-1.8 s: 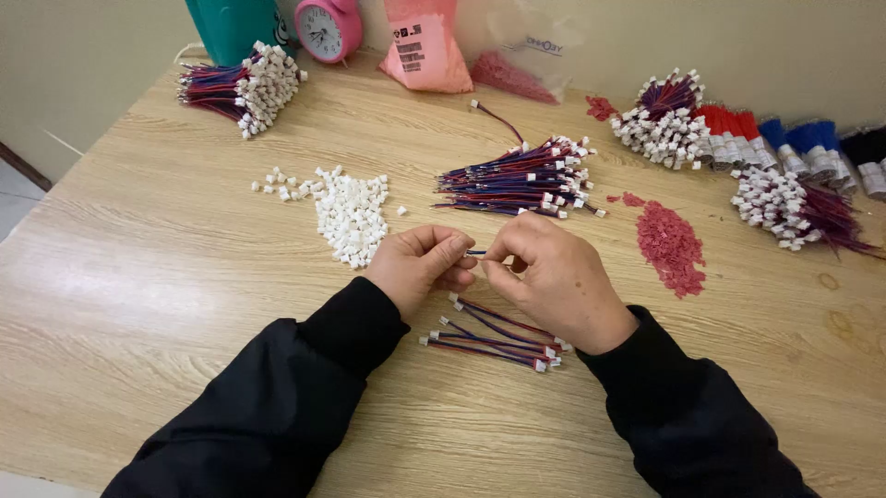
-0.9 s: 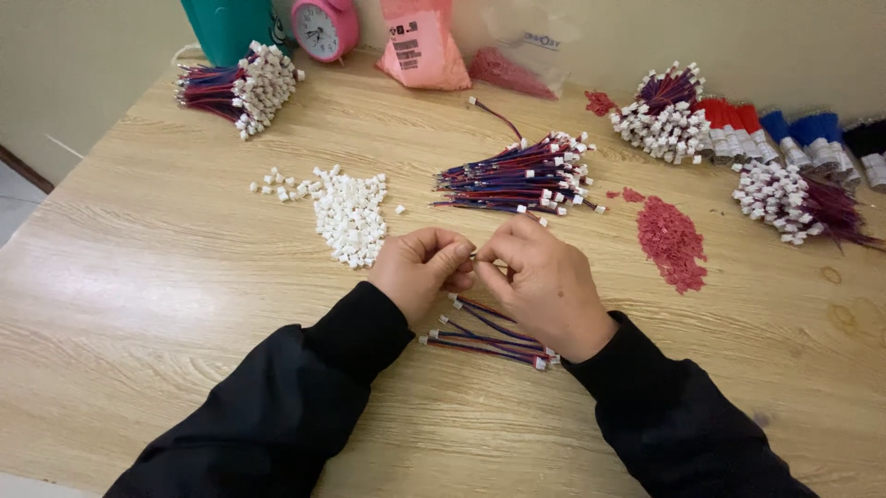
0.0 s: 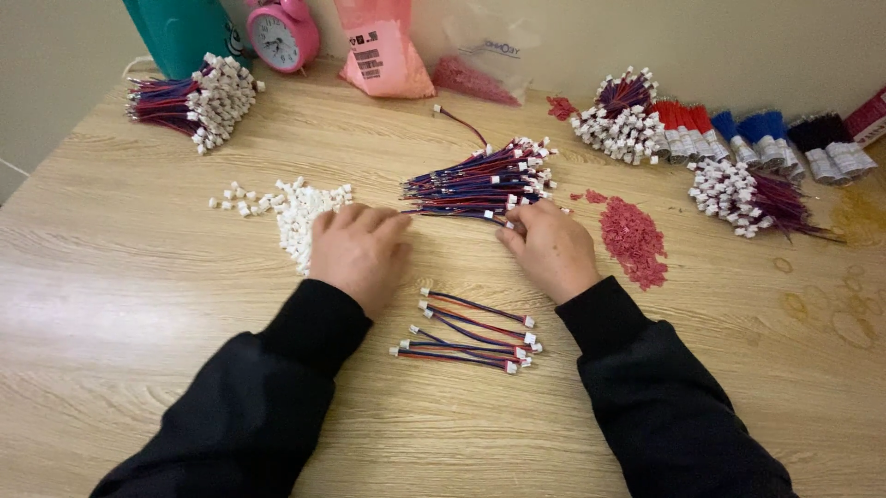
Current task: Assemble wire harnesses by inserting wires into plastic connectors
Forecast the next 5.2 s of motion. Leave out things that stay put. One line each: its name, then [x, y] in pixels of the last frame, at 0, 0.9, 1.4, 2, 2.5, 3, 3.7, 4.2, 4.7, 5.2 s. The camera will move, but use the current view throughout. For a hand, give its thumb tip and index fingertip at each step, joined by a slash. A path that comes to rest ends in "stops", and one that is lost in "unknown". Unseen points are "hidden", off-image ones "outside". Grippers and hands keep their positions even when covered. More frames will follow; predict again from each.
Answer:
red and blue wire harness: [462, 214] [506, 215] [472, 214] [471, 228] [456, 254] [457, 247] [457, 244] [457, 243] [463, 247] [459, 255]
left hand: [402, 247]/[407, 221] [470, 257]/[455, 222] [446, 203]/[445, 172] [419, 237]/[425, 237] [446, 256]/[449, 252] [444, 248]/[443, 241] [446, 249]/[445, 241] [442, 243]/[441, 239] [446, 238]/[446, 238] [445, 253]/[448, 254]
right hand: [503, 233]/[508, 221] [544, 215]/[541, 198] [508, 212]/[512, 192] [522, 229]/[519, 210] [460, 254]/[456, 257] [472, 248]/[464, 250] [474, 245]/[466, 246] [472, 245]/[460, 240] [476, 241]/[463, 233] [463, 252]/[464, 255]

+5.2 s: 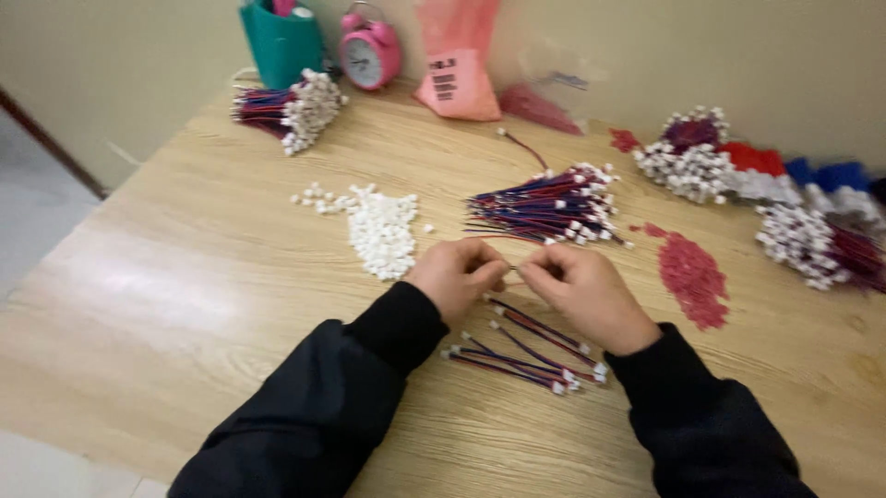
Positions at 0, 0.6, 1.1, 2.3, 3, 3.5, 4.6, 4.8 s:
small white plastic connector: [428, 228] [424, 227] [464, 234] [504, 265] [508, 261] [490, 253] [493, 255] [496, 259]
left hand: [504, 267]/[506, 268] [427, 229]/[424, 217] [465, 239]/[466, 228] [503, 266]/[505, 264] [502, 266]/[504, 256] [486, 247]/[489, 246] [491, 247]/[490, 251] [493, 248]/[496, 253]

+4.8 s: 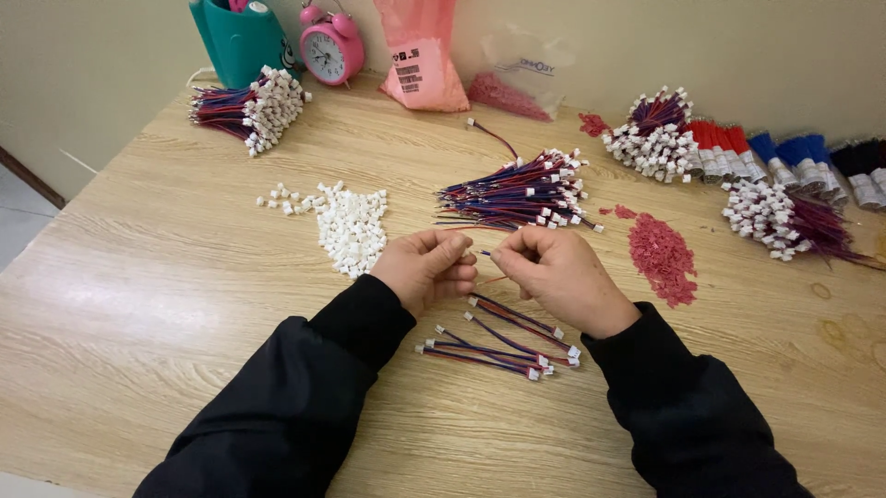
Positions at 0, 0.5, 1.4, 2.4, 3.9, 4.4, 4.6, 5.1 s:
small white plastic connector: [467, 250] [474, 256] [478, 258] [481, 262] [482, 260] [482, 260] [483, 265] [469, 253]
left hand: [464, 239]/[468, 244] [466, 250]/[476, 246] [471, 257]/[477, 249] [474, 261]/[480, 253] [476, 260]/[479, 257] [477, 258]/[479, 259] [480, 260]/[483, 262] [465, 241]/[464, 239]
right hand: [501, 259]/[500, 262] [502, 261]/[502, 264] [497, 263]/[500, 263] [496, 266]/[502, 266] [496, 266]/[498, 269] [496, 260]/[497, 270] [492, 265]/[492, 271] [488, 257]/[485, 250]

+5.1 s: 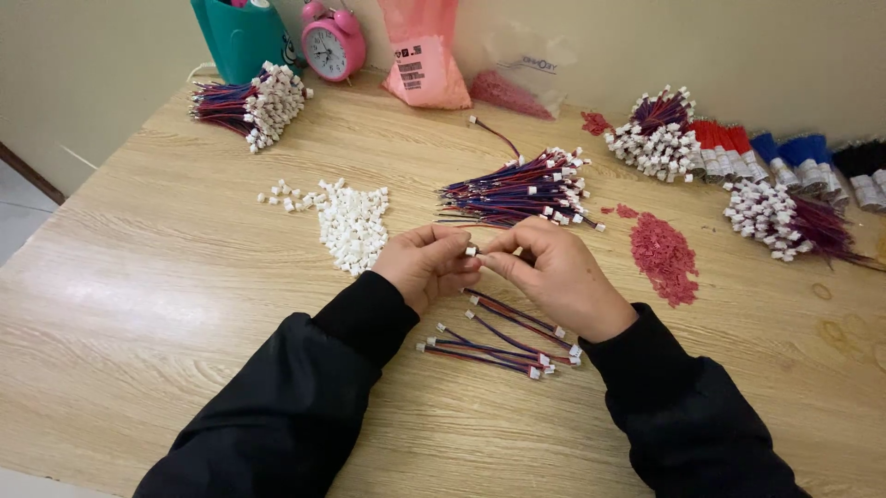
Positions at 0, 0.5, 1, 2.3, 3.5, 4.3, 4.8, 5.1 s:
red and blue wire harness: [485, 255] [483, 253] [480, 249] [481, 250] [482, 251] [511, 317] stops
small white plastic connector: [471, 252] [475, 252] [468, 248] [471, 249] [475, 249] [473, 302] stops
red and blue wire harness: [478, 223] [478, 223] [478, 223] [478, 223] [478, 223] [478, 223] [491, 222] [507, 218]
left hand: [467, 239]/[466, 238] [473, 253]/[478, 244] [466, 245]/[471, 235] [466, 246]/[469, 232] [471, 251]/[471, 235] [489, 272]/[491, 262] [477, 264]/[488, 251] [470, 233]/[471, 213]
right hand: [490, 255]/[487, 249] [486, 255]/[485, 255] [489, 253]/[492, 256] [491, 248]/[491, 254] [485, 253]/[490, 259] [555, 239]/[553, 228] [523, 233]/[526, 231] [549, 217]/[542, 228]

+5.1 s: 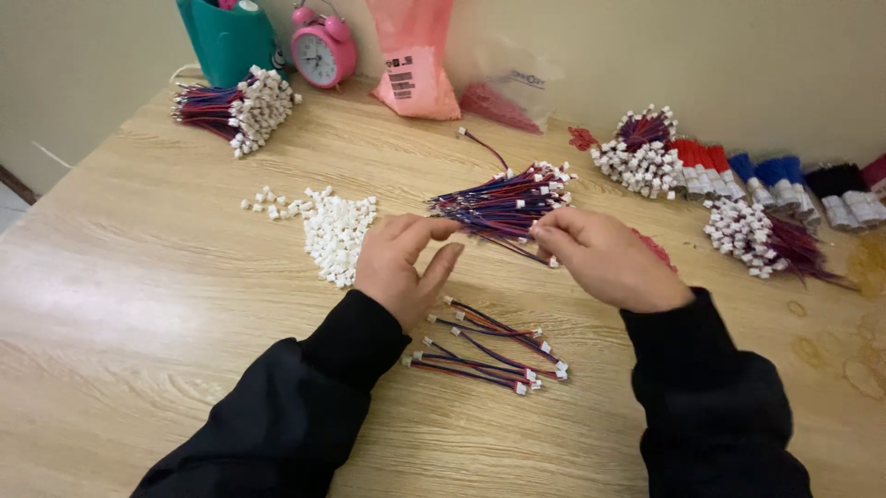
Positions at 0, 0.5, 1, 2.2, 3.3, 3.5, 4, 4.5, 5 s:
red and blue wire harness: [496, 232] [486, 276] [494, 257] [472, 257] [477, 264] stops
small white plastic connector: hidden hidden hidden hidden hidden hidden [394, 247] [394, 243] [420, 245]
left hand: [458, 246]/[460, 227] [483, 282]/[483, 273] [446, 259]/[451, 259] [456, 254]/[456, 251] [360, 229]/[358, 223] [377, 251]/[368, 238] [379, 276]/[381, 264] [396, 251]/[394, 233] [418, 252]/[416, 239]
right hand: [538, 232]/[530, 242] [494, 274]/[497, 277] [542, 253]/[540, 250] [488, 261]/[483, 264] [485, 259]/[481, 257] stops

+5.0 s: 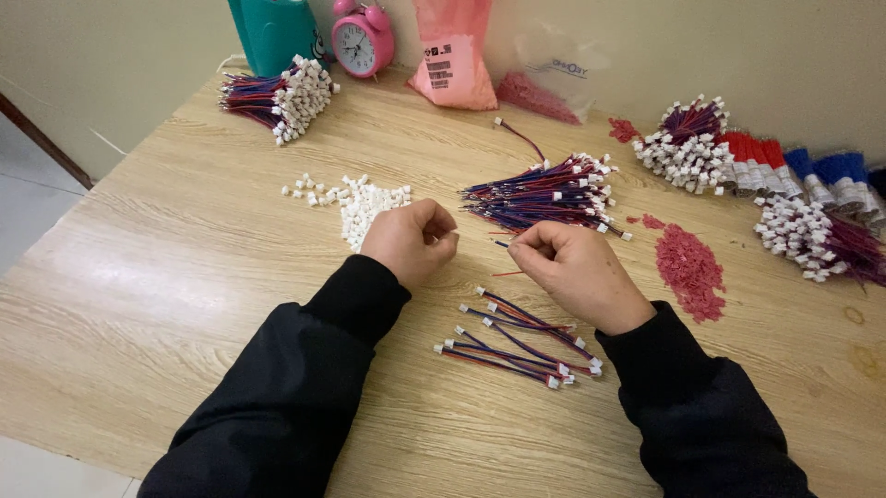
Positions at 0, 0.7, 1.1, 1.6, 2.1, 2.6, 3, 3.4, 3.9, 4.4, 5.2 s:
small white plastic connector: [454, 234] [487, 247] stops
left hand: [451, 241]/[450, 228] [486, 248]/[485, 246] [482, 244]/[486, 239] [483, 251]/[487, 243] [490, 251]/[487, 252] [484, 252]/[486, 249] [480, 249]/[486, 245] [489, 251]/[489, 250] [482, 248]/[487, 245] [482, 252]/[484, 229] [487, 257]/[485, 231]

